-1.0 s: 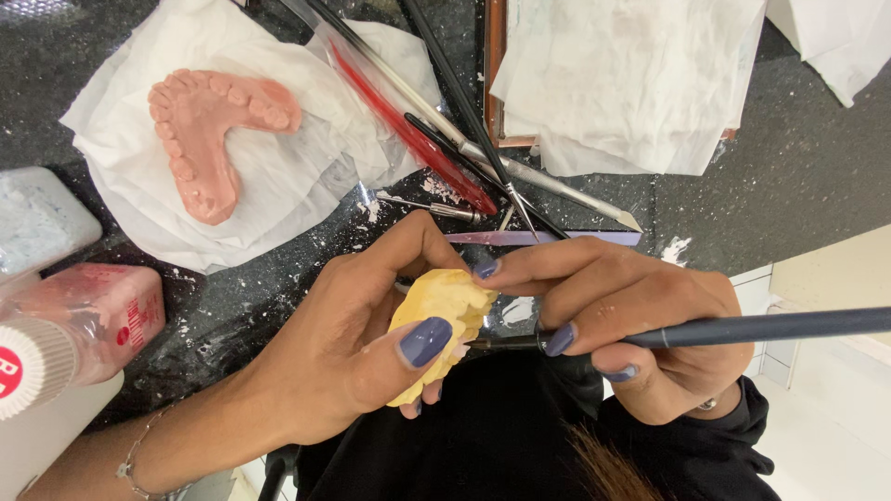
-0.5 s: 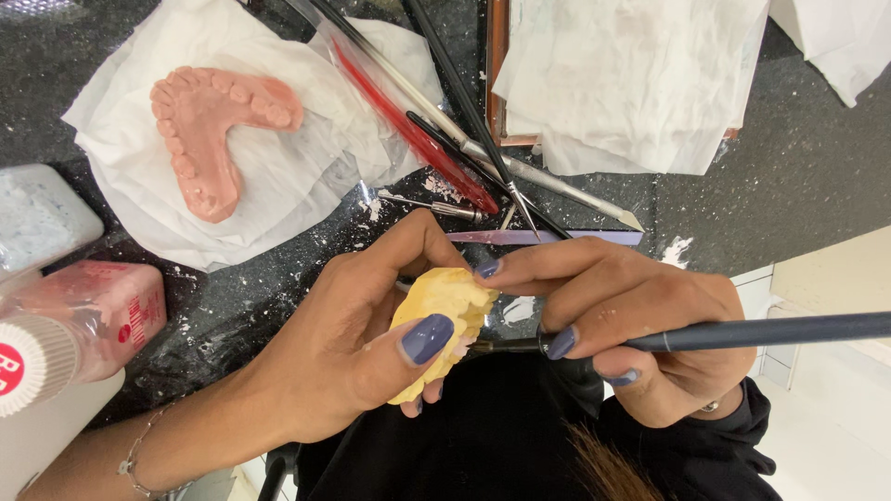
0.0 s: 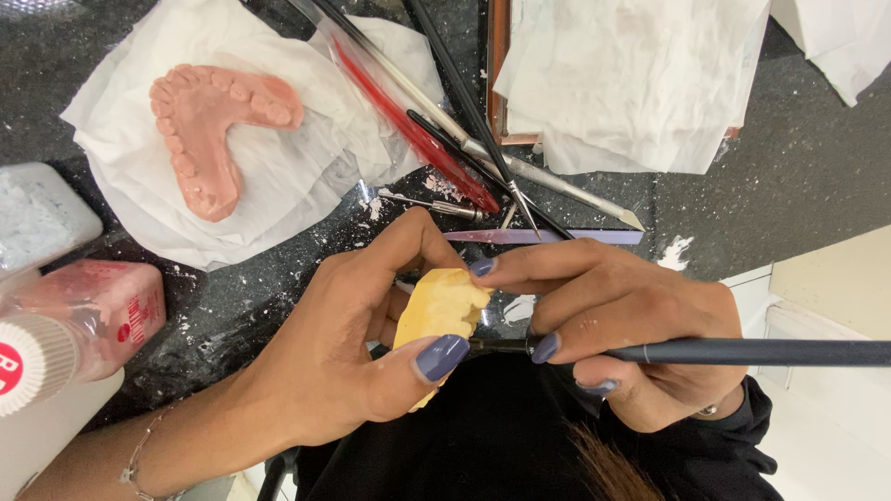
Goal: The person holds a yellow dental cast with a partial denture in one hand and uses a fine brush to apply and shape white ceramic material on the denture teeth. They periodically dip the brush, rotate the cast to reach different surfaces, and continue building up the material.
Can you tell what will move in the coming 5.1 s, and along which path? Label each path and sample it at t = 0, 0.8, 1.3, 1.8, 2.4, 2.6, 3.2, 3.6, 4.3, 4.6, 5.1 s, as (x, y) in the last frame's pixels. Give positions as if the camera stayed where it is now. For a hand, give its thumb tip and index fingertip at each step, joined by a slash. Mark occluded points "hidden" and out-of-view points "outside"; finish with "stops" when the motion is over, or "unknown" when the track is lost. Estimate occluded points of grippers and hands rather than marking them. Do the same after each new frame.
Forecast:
right hand: (590, 365)/(565, 343) (593, 366)/(566, 347) (599, 365)/(571, 346) (612, 358)/(575, 338) (606, 362)/(574, 341) (612, 357)/(576, 335) (614, 354)/(580, 334) (612, 360)/(575, 340) (594, 361)/(564, 344) (595, 359)/(568, 342) (602, 362)/(570, 345)

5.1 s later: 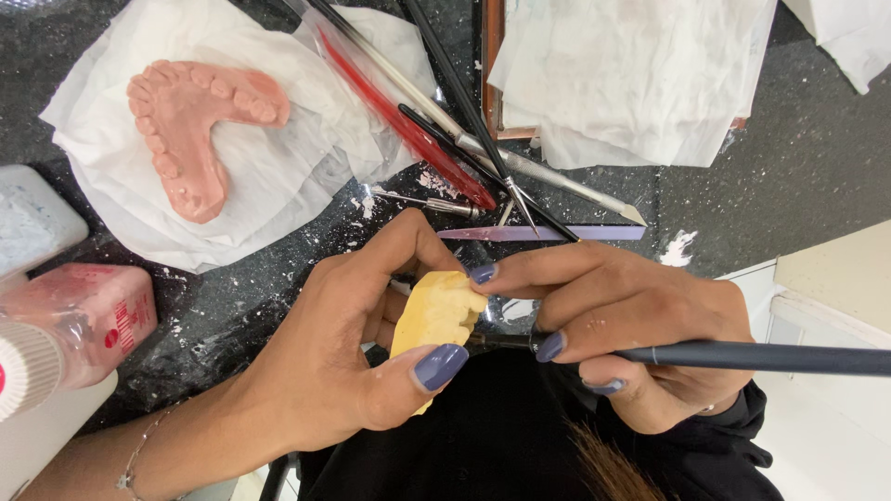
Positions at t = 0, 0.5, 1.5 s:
yellow dental cast: (433, 327) (432, 326) (417, 317)
brush with dark blue-grey handle: (682, 354) (684, 363) (720, 304)
left hand: (451, 357)/(443, 293) (450, 358)/(440, 291) (433, 415)/(425, 234)
right hand: (603, 365)/(570, 345) (588, 368)/(561, 352) (748, 326)/(683, 282)

